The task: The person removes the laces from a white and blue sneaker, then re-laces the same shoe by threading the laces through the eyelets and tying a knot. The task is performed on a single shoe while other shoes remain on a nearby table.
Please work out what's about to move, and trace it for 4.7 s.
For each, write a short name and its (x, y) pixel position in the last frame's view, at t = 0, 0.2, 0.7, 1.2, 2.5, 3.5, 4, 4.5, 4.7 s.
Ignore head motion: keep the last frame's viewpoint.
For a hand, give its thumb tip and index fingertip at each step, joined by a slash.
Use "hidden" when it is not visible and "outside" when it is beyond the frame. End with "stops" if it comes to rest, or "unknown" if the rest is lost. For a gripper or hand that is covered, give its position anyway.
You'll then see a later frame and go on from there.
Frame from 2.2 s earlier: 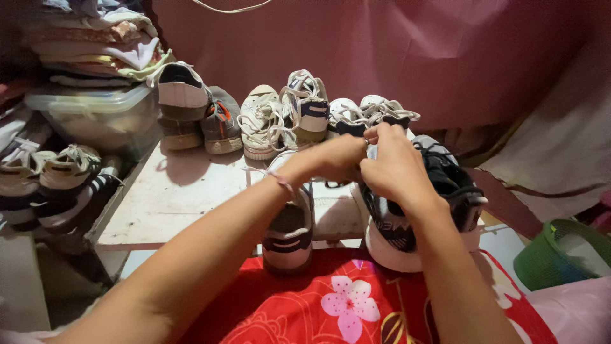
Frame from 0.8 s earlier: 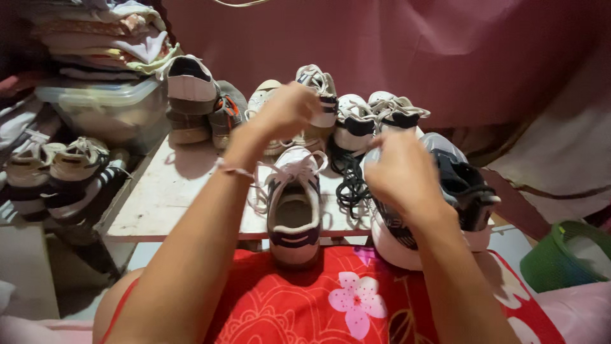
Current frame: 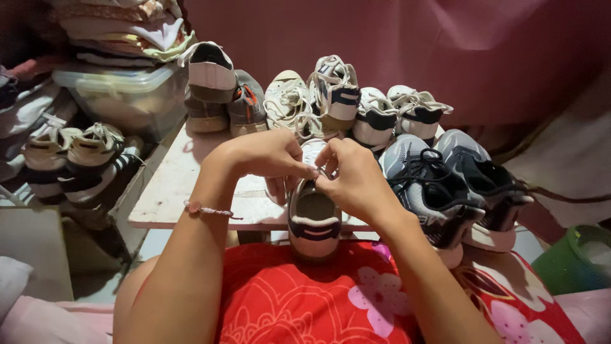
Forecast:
left hand: (311, 173)/(292, 185) (307, 172)/(289, 184) (310, 176)/(290, 178) (309, 169)/(285, 179) (306, 171)/(288, 181) (305, 179)/(286, 195) (301, 180)/(292, 191) (303, 177)/(293, 188) (314, 177)/(289, 188)
right hand: (318, 180)/(321, 163) (317, 175)/(319, 165) (316, 171)/(319, 166) (351, 150)/(353, 151) (351, 152)/(355, 157) (311, 175)/(318, 171) (313, 169)/(322, 169) stops

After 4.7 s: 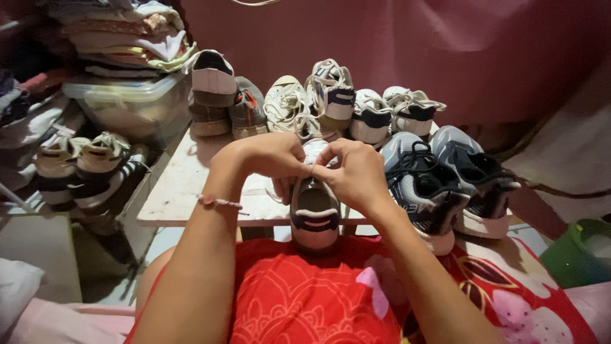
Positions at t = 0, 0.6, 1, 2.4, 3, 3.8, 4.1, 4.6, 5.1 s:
left hand: (311, 173)/(288, 184) (301, 169)/(287, 183) (312, 157)/(301, 156) (310, 156)/(301, 152) (323, 164)/(319, 161) (301, 150)/(292, 149) (298, 143)/(284, 137) (321, 165)/(315, 160) (295, 143)/(288, 143)
right hand: (312, 168)/(320, 167) (343, 149)/(360, 138) (320, 177)/(332, 158) (333, 160)/(341, 159) (332, 160)/(339, 162) (329, 159)/(336, 163) (331, 161)/(337, 166) (331, 160)/(340, 162) (328, 163)/(333, 167)

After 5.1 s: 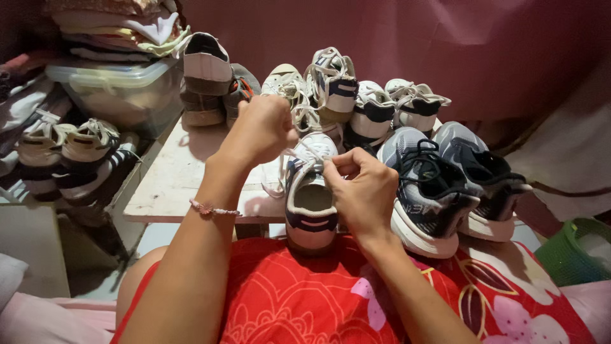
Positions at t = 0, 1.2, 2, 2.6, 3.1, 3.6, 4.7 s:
white shoelace: (305, 156) (322, 156) (306, 157) (324, 157) (277, 173) (312, 154) (309, 155)
left hand: (292, 137)/(285, 137) (320, 164)/(313, 158) (310, 143)/(300, 145) (322, 160)/(313, 154) (261, 103)/(260, 103) (309, 171)/(288, 159) (295, 166)/(281, 167)
right hand: (328, 160)/(332, 165) (330, 158)/(336, 162) (330, 158)/(336, 163) (333, 158)/(338, 163) (330, 160)/(338, 164) (322, 141)/(329, 145) (315, 142)/(322, 141)

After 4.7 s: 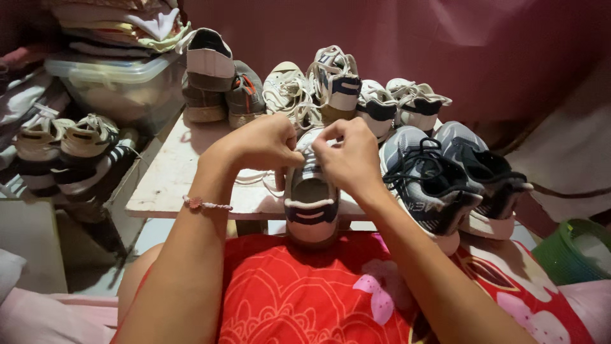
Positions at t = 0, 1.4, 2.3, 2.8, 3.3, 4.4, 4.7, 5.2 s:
white shoelace: (310, 153) (314, 151) (330, 151) (307, 151) (306, 152) (311, 153) (311, 151) (316, 154)
left hand: (296, 164)/(281, 165) (309, 164)/(286, 164) (308, 163)/(285, 166) (310, 167)/(282, 170) (306, 166)/(285, 172) stops
right hand: (316, 140)/(323, 138) (313, 157)/(317, 153) (364, 131)/(367, 126) (306, 161)/(314, 152) (311, 161)/(315, 156) (316, 157)/(322, 144) (309, 165)/(311, 153) (328, 149)/(329, 158)

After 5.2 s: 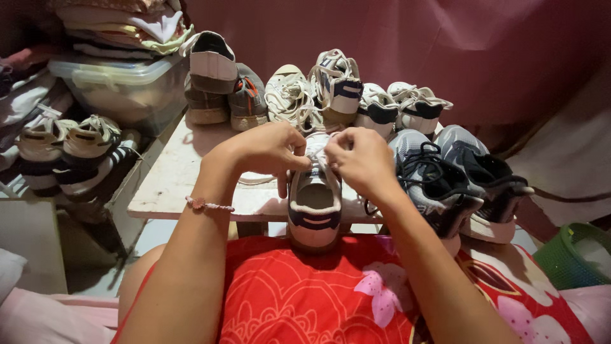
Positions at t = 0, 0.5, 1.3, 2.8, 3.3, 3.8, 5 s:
left hand: (307, 166)/(291, 169) (307, 165)/(288, 171) (320, 158)/(317, 148) (295, 142)/(286, 146) (326, 159)/(324, 152) (319, 157)/(314, 151) (320, 154)/(315, 154)
right hand: (331, 150)/(332, 159) (374, 137)/(384, 136) (333, 158)/(338, 157) (332, 158)/(341, 159) stops

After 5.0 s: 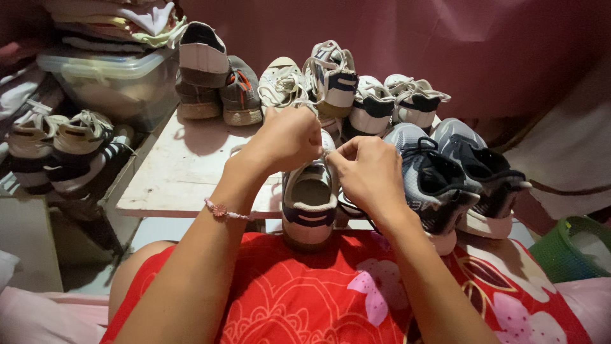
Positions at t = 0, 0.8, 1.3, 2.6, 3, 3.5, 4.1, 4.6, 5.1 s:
white shoelace: (323, 151) (292, 144) (320, 152) (321, 150) (321, 150) (291, 157) (312, 150) (307, 145) (312, 147)
left hand: (316, 151)/(311, 151) (256, 113)/(251, 110) (319, 155)/(314, 153) (320, 157)/(311, 154) (319, 159)/(307, 151) (290, 132)/(280, 134) (310, 165)/(290, 159) (310, 160)/(282, 165) (296, 159)/(280, 164)
right hand: (328, 154)/(339, 157) (329, 156)/(338, 159) (325, 153)/(340, 156) (323, 153)/(339, 160) (325, 152)/(339, 156) (329, 154)/(339, 157) (321, 131)/(329, 144) (310, 158)/(311, 150) (329, 135)/(331, 138)

